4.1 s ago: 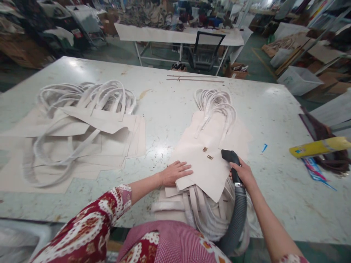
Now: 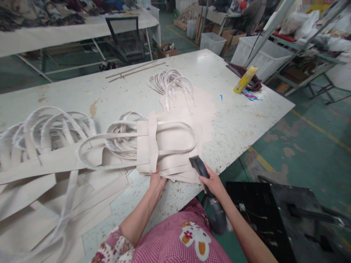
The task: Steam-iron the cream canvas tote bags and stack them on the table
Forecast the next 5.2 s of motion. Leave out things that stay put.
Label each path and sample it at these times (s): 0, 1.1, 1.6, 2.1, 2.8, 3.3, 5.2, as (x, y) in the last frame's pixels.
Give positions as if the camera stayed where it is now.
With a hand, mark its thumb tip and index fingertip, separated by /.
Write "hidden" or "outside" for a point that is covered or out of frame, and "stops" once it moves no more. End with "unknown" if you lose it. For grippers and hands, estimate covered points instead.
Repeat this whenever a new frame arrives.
black nozzle with hose: (200, 168) (201, 161) (199, 179) (202, 191) (218, 184) (207, 183) (208, 128)
right hand: (200, 178)/(203, 165) (202, 172)/(205, 158) (202, 189)/(203, 173) (210, 203)/(208, 183) (223, 196)/(226, 181) (217, 201)/(214, 180) (210, 129)/(209, 123)

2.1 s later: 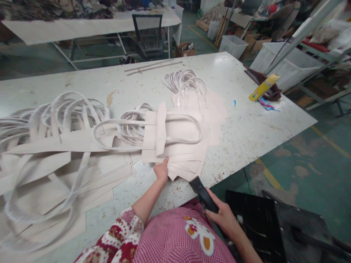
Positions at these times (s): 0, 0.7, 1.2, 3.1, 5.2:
black nozzle with hose: (202, 193) (220, 189) (208, 186) (217, 131) (200, 141)
left hand: (168, 158)/(165, 158) (177, 166)/(174, 163) (175, 165)/(172, 167) unknown
right hand: (208, 206)/(208, 187) (223, 202)/(228, 187) (217, 205)/(216, 185) (218, 133)/(219, 126) (201, 147)/(207, 140)

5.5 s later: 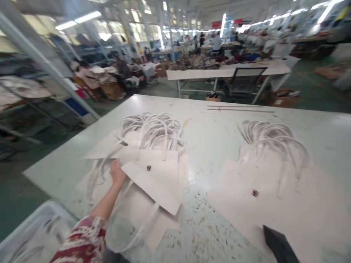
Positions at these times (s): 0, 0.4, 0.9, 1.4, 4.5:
black nozzle with hose: (275, 236) (291, 228) (312, 217) (304, 189) (269, 167)
bunch of cream tote bags: (148, 183) (157, 201) (194, 162) stops
bunch of cream tote bags: (252, 205) (252, 205) (252, 205) (252, 205) (260, 217)
left hand: (122, 166)/(118, 160) (152, 212)/(147, 199) (217, 169)/(219, 160) (277, 220)/(279, 202) (263, 195)/(264, 181)

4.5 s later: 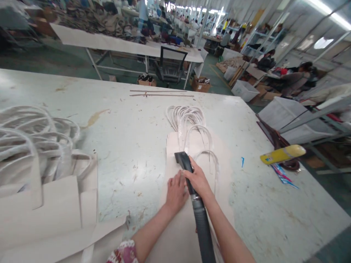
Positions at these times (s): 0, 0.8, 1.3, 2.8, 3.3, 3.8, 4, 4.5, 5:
black nozzle with hose: (185, 164) (228, 207) (269, 221) (202, 206) (233, 217) (260, 227) (267, 254) outside outside
bunch of cream tote bags: (186, 212) (204, 225) (220, 241) outside (197, 173) (203, 206) (203, 258) outside outside
left hand: (186, 189)/(186, 173) (188, 164)/(185, 161) (191, 248)/(200, 223) (188, 238)/(192, 233) (206, 132)/(198, 128) (206, 160)/(202, 154) (203, 176)/(204, 167) (179, 197)/(176, 196) outside/(179, 245)
right hand: (184, 169)/(189, 155) (231, 217)/(232, 201) (269, 234)/(277, 224) (206, 228)/(208, 201) unknown

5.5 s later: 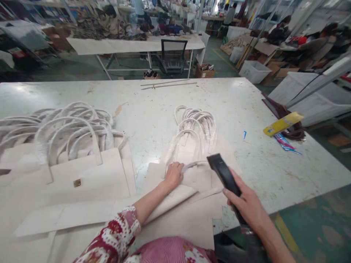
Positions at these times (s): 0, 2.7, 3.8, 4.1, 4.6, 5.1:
black nozzle with hose: (222, 173) (193, 187) (156, 178) (139, 163) (189, 176) (213, 169)
bunch of cream tote bags: (167, 201) (50, 186) (52, 166) stops
cream canvas tote bag: (189, 155) (189, 155) (189, 155) (189, 155) (168, 194) (172, 204)
left hand: (181, 174)/(185, 168) (24, 136)/(23, 124) (164, 210)/(168, 192) (164, 209)/(167, 193) (162, 160)/(159, 153) (168, 189)/(173, 191)
right hand: (225, 191)/(229, 173) (190, 204)/(204, 190) (156, 184)/(155, 171) (138, 171)/(141, 159) (188, 187)/(195, 175) (211, 175)/(215, 169)

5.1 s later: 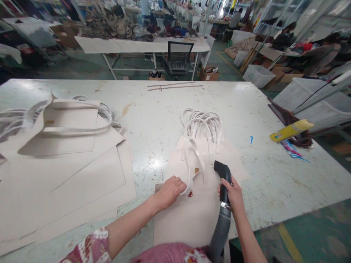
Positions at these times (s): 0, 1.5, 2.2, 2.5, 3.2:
black nozzle with hose: (224, 174) (189, 171) (176, 148) (213, 170) (233, 172)
cream canvas tote bag: (184, 208) (180, 205) (182, 198) (185, 216) hidden
cream canvas tote bag: (200, 157) (200, 157) (200, 157) (188, 179) (196, 200)
left hand: (179, 192)/(184, 194) (174, 183)/(176, 169) (175, 158)/(173, 157) (174, 171)/(174, 165) (173, 178)/(172, 167)
right hand: (223, 179)/(225, 174) (189, 179)/(190, 166) (175, 153)/(176, 144) (211, 176)/(217, 166) (234, 176)/(234, 167)

